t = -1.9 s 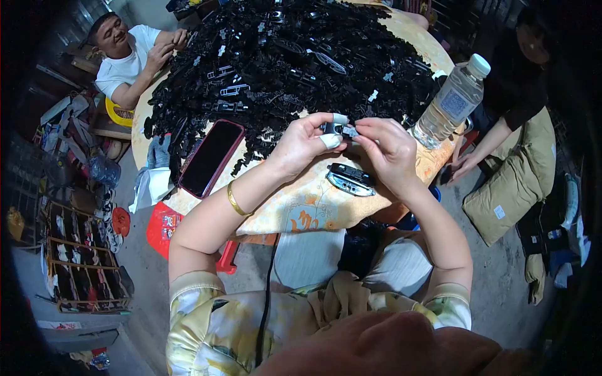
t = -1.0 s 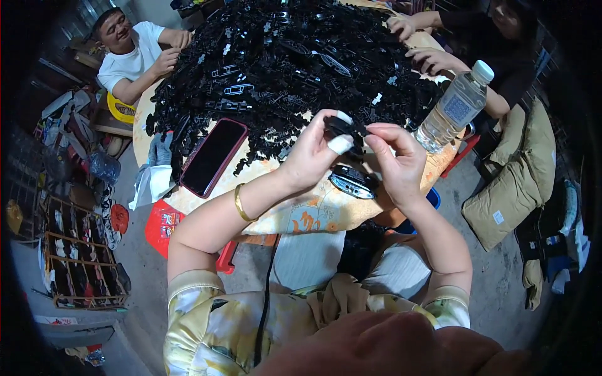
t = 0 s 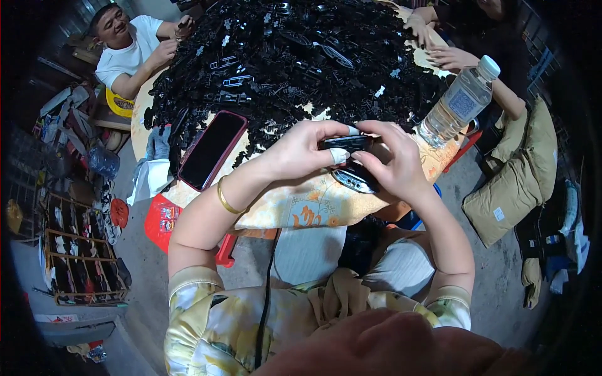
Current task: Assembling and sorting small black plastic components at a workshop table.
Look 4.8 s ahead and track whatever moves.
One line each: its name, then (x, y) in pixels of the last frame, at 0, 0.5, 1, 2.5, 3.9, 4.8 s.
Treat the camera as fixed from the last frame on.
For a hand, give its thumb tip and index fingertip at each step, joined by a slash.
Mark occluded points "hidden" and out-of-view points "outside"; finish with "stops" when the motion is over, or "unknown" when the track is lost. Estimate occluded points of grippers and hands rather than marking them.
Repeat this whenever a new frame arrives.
black oval plastic shell: (345, 143) (358, 161) (344, 180) stops
black oval plastic shell: hidden hidden hidden (361, 122) (360, 173) (360, 173)
left hand: (348, 153)/(358, 142) (342, 169)/(355, 153) (340, 91)/(343, 79) (361, 134)/(362, 112) (290, 47)/(296, 37) (354, 133)/(361, 116)
right hand: (360, 154)/(363, 135) (375, 132)/(374, 126) (365, 149)/(368, 143) (378, 136)/(384, 131) (379, 129)/(383, 115) (381, 125)/(381, 116)

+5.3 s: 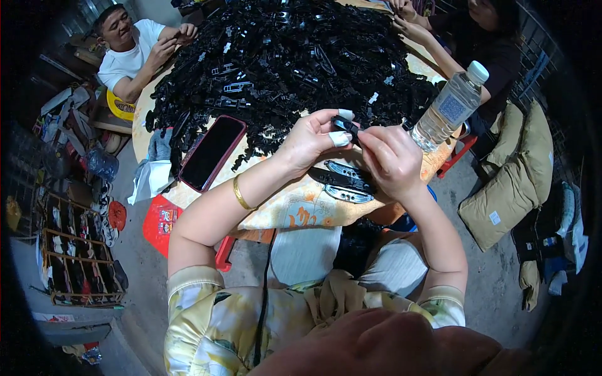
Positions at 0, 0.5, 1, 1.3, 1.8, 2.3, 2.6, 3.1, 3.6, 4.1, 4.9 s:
black oval plastic shell: (347, 128) (335, 149) (340, 144) (350, 151) (364, 170) (358, 170) stops
black oval plastic shell: hidden hidden hidden hidden hidden hidden (325, 51) (349, 128) (344, 129) (340, 144) (351, 148)
left hand: (348, 135)/(351, 114) (342, 127)/(352, 132) (343, 156)/(352, 138) (344, 160)/(348, 142) (355, 171)/(364, 151) (324, 67)/(332, 59) (322, 57)/(328, 42) (343, 137)/(348, 121) (348, 138)/(349, 116) (341, 123)/(352, 124) (343, 158)/(351, 138)
right hand: (367, 144)/(364, 133) (366, 155)/(357, 146) (360, 149)/(362, 131) (361, 160)/(363, 146) (377, 136)/(381, 128) (379, 136)/(381, 133) (377, 138)/(383, 134) (372, 139)/(373, 134) (366, 147)/(363, 140) (369, 152)/(361, 144) (359, 155)/(362, 134)

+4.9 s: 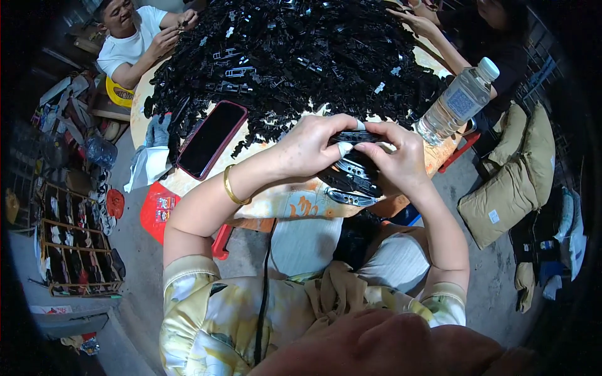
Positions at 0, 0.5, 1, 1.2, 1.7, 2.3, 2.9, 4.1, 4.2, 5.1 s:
black oval plastic shell: (356, 137) (347, 163) (347, 163) (347, 163) (347, 163) (347, 163) (347, 163) hidden hidden hidden
black oval plastic shell: hidden hidden hidden (327, 64) (358, 119) (348, 122) (346, 130) (363, 172) (364, 171) (363, 185)
left hand: (347, 147)/(356, 127) (348, 136)/(351, 125) (303, 73)/(302, 58) (317, 73)/(312, 60) (353, 124)/(353, 108) (349, 107)/(360, 105) (352, 144)/(362, 128) (350, 176)/(364, 161) (350, 177)/(364, 162) (353, 188)/(367, 174)
right hand: (363, 145)/(367, 123) (365, 139)/(368, 131) (373, 131)/(374, 128) (381, 128)/(381, 122) (380, 134)/(378, 124) (391, 125)/(390, 117) (368, 145)/(368, 127) (445, 361)/(447, 339) (443, 360)/(447, 339) (413, 327)/(420, 315)

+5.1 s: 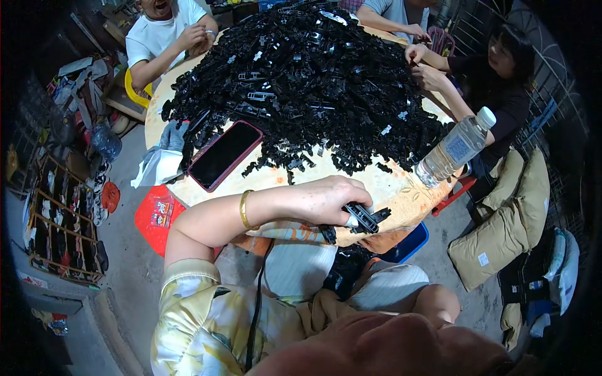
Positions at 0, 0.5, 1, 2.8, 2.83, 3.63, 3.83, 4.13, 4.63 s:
black oval plastic shell: hidden hidden hidden (354, 164) (354, 166) (351, 166) (360, 179) (359, 192) (357, 210)
left hand: (352, 220)/(365, 209) (355, 179)/(355, 170) (332, 88)/(337, 85) (354, 152)/(365, 159) (355, 155)/(365, 164) (354, 178)/(359, 167) (351, 184)/(359, 170) (349, 196)/(357, 185) (334, 94)/(324, 79)
right hand: (398, 351)/(405, 340) (401, 337)/(402, 330) (384, 171)/(388, 164) (373, 174)/(376, 161) (370, 177)/(372, 164) (368, 179)/(371, 166) (366, 189)/(371, 171) (370, 185)/(371, 178) (365, 160)/(370, 155)

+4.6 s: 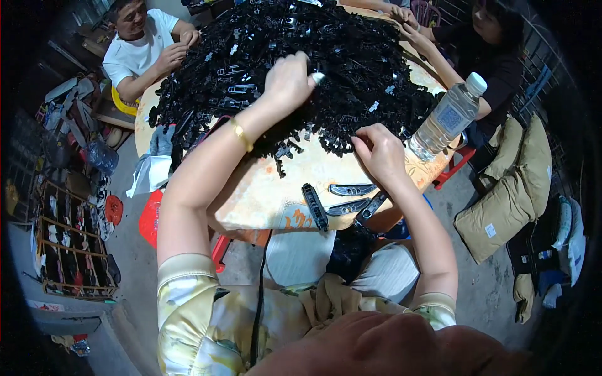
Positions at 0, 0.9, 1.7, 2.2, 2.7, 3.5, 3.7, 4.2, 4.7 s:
black oval plastic shell: hidden (325, 120) (340, 128) (333, 155) (342, 150) (338, 182) stops
left hand: (317, 77)/(304, 64) (329, 130)/(329, 112) (343, 138)/(349, 121) (339, 143)/(345, 150) (340, 163)/(346, 150) (310, 81)/(314, 69) (311, 70)/(312, 66) (332, 100)/(330, 86) (349, 159)/(348, 144)
right hand: (355, 140)/(361, 135) (365, 133)/(368, 130) (359, 147)/(360, 139) (355, 164)/(351, 152) (355, 162)/(355, 146) (341, 155)/(347, 141) (351, 158)/(355, 148) (367, 151)/(373, 145) (361, 150)/(369, 145)

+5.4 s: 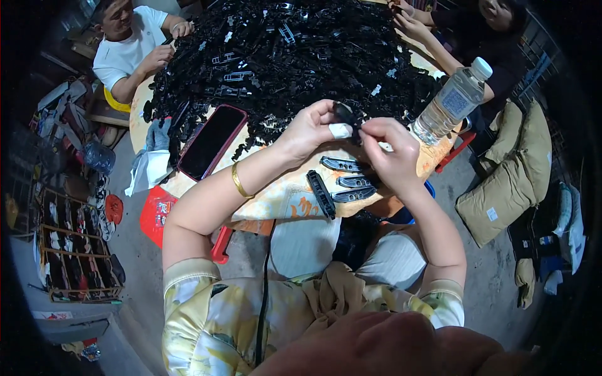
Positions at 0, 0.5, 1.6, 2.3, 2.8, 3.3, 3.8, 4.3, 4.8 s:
black oval plastic shell: (345, 117) (342, 143) (347, 158) stops
black oval plastic shell: hidden hidden hidden (250, 51) (335, 102) (338, 108) (343, 116) (349, 116) (340, 137)
small flat plastic clip: hidden hidden hidden hidden hidden (353, 130) (362, 121) (359, 118) (353, 136)
left hand: (349, 127)/(349, 114) (344, 128)/(355, 133) (287, 80)/(293, 69) (256, 60)/(251, 45) (335, 105)/(336, 89) (327, 100)/(330, 90) (345, 125)/(350, 111) (349, 123)/(351, 106) (344, 115)/(355, 118)
right hand: (364, 136)/(364, 129) (361, 152)/(358, 140) (361, 161)/(364, 154) (356, 130)/(357, 124) (368, 137)/(370, 130) (363, 137)/(365, 132) (372, 126)/(372, 117) (367, 126)/(369, 120) (366, 137)/(367, 126)

